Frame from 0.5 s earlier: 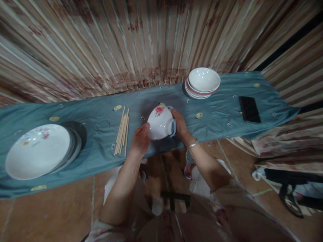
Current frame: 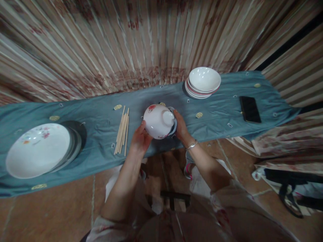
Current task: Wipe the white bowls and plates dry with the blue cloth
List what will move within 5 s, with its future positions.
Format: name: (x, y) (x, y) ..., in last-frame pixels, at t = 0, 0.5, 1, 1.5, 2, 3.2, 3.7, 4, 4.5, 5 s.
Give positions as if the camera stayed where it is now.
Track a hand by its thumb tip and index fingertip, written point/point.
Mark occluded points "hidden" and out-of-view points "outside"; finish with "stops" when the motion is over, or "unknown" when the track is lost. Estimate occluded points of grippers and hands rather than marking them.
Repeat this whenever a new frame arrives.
white bowl with red flowers: (158, 121) (152, 115) (149, 114) (148, 113) (153, 114) (155, 116) (160, 117) (161, 118) (159, 118) (155, 117)
light blue cloth: (174, 125) (164, 133) (159, 137) (155, 136) (161, 128) (167, 123) (166, 116) (171, 120) (172, 120) (169, 122)
left hand: (146, 119)/(151, 114) (139, 114)/(144, 109) (136, 113)/(143, 107) (135, 113)/(141, 106) (142, 113)/(147, 109) (145, 115)/(148, 109) (154, 115)/(157, 112) (156, 116)/(160, 115) (152, 116)/(157, 113) (145, 113)/(149, 109)
right hand: (174, 110)/(166, 109) (166, 123)/(161, 118) (157, 134)/(159, 122) (152, 141)/(153, 125) (161, 134)/(159, 118) (166, 127)/(164, 115) (165, 125)/(165, 111) (168, 120)/(169, 107) (168, 121)/(170, 109) (164, 127)/(168, 114)

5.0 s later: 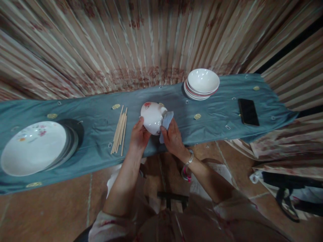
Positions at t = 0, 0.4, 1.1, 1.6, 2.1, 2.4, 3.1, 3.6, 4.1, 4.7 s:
white bowl with red flowers: (153, 118) (150, 115) (156, 115) (156, 118) (156, 119) (156, 118) (154, 114) (156, 113) (157, 114) (161, 117)
light blue cloth: (167, 123) (160, 126) (159, 118) (166, 112) (172, 115) (171, 121) (161, 137) (163, 138) (172, 132) (178, 127)
left hand: (143, 113)/(147, 109) (139, 113)/(144, 109) (153, 119)/(154, 124) (151, 121)/(154, 127) (148, 120)/(151, 121) (145, 118)/(149, 119) (146, 116)/(149, 121) (155, 117)/(155, 127) (160, 121)/(161, 127) (166, 126)/(170, 124)
right hand: (162, 128)/(166, 115) (158, 136)/(160, 121) (159, 128)/(157, 112) (164, 111)/(160, 103) (170, 106)/(166, 108) (170, 109)/(167, 113) (160, 123)/(159, 128) (157, 125)/(158, 132) (166, 121)/(168, 127) (174, 117)/(179, 127)

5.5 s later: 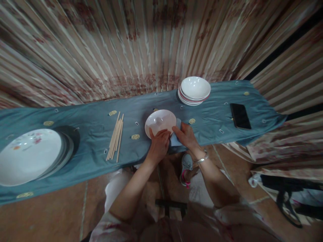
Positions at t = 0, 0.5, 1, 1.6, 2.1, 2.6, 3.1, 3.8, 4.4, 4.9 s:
white bowl with red flowers: (160, 123) (168, 115) (193, 88) (203, 82) (199, 84) (197, 83) (197, 87) stops
light blue cloth: (176, 134) (182, 127) (205, 104) (211, 100) (208, 100) (212, 96) (178, 110) (147, 127) (134, 135) (97, 148)
left hand: (166, 138)/(172, 134) (170, 131)/(163, 117) (179, 97)/(171, 85) (184, 91)/(186, 79) (181, 92)/(183, 83) (183, 90)/(183, 82) (171, 100)/(169, 93) (144, 127)/(145, 119) (130, 128)/(129, 121) (27, 163)/(23, 150)
right hand: (173, 127)/(177, 132) (181, 120)/(182, 124) (204, 98)/(203, 105) (211, 92)/(209, 98) (208, 92)/(206, 98) (211, 90)/(207, 95) (175, 106)/(173, 107) (144, 129)/(142, 125) (128, 134)/(131, 137) (89, 145)/(89, 144)

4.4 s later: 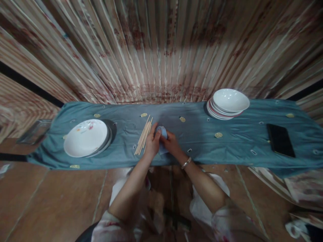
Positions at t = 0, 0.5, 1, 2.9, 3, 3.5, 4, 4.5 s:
light blue cloth: (162, 136) (130, 141) (114, 144) (137, 130) (137, 130) (142, 125) (186, 124) (199, 133)
white plate with small colorful flowers: (86, 138) (86, 138) (89, 138) (118, 125) (118, 125) (118, 117) (163, 114) (176, 122)
stack of white floral plates: (107, 138) (107, 138) (101, 150) (122, 141) (121, 141) (120, 124) stops
left hand: (160, 129)/(159, 123) (93, 141)/(89, 131) (74, 144)/(76, 144) (111, 134)/(99, 124) (111, 134)/(100, 123) (109, 128)/(91, 118) (156, 122)/(139, 112) (172, 131)/(157, 119)
right hand: (158, 134)/(159, 138) (125, 137)/(125, 136) (106, 140)/(105, 136) (132, 125)/(133, 122) (132, 127)/(132, 121) (139, 123)/(138, 114) (182, 120)/(181, 112) (196, 128)/(196, 121)

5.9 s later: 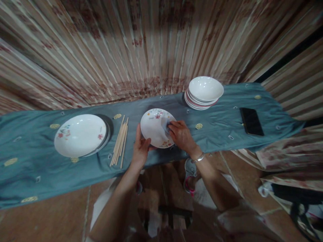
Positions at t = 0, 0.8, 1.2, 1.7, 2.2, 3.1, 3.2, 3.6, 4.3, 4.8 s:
light blue cloth: (167, 126) (158, 141) (156, 129) (164, 125) (170, 128) (177, 141) (176, 143) (169, 149) (158, 134) (159, 132)
white plate with small colorful flowers: (158, 128) (165, 132) (171, 135) (171, 138) (169, 137) (168, 136) (168, 136) (168, 136) (171, 135) (173, 136)
left hand: (152, 139)/(139, 125) (156, 141)/(145, 126) (162, 144)/(149, 129) (164, 146)/(153, 130) (162, 145)/(151, 129) (162, 144)/(149, 129) (162, 144)/(148, 129) (161, 143)/(149, 127) (163, 143)/(151, 128) (166, 145)/(154, 128)
right hand: (169, 130)/(165, 130) (155, 141)/(150, 138) (156, 131)/(153, 125) (165, 123)/(162, 119) (173, 124)/(169, 124) (180, 141)/(176, 141) (179, 143)/(175, 144) (169, 147)/(164, 146) (160, 138)/(155, 133) (160, 131)/(157, 127)

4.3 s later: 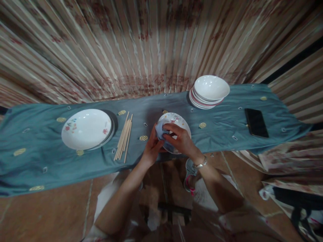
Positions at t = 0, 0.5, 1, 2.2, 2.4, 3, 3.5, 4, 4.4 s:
light blue cloth: (161, 131) (163, 129) (171, 122) (179, 151) (173, 151) (163, 143) (162, 128) (166, 122) (172, 118)
left hand: (167, 140)/(155, 125) (170, 142)/(158, 125) (169, 142)/(157, 125) (165, 138)/(154, 123) (163, 137)/(154, 123) (157, 132)/(158, 124) (173, 144)/(158, 123) stops
right hand: (164, 135)/(159, 129) (164, 128)/(161, 123) (172, 119)/(170, 117) (175, 151)/(171, 147) (170, 152)/(168, 148) (158, 136)/(162, 136) (159, 122)/(162, 124) (166, 112)/(168, 112) (173, 111)/(175, 112)

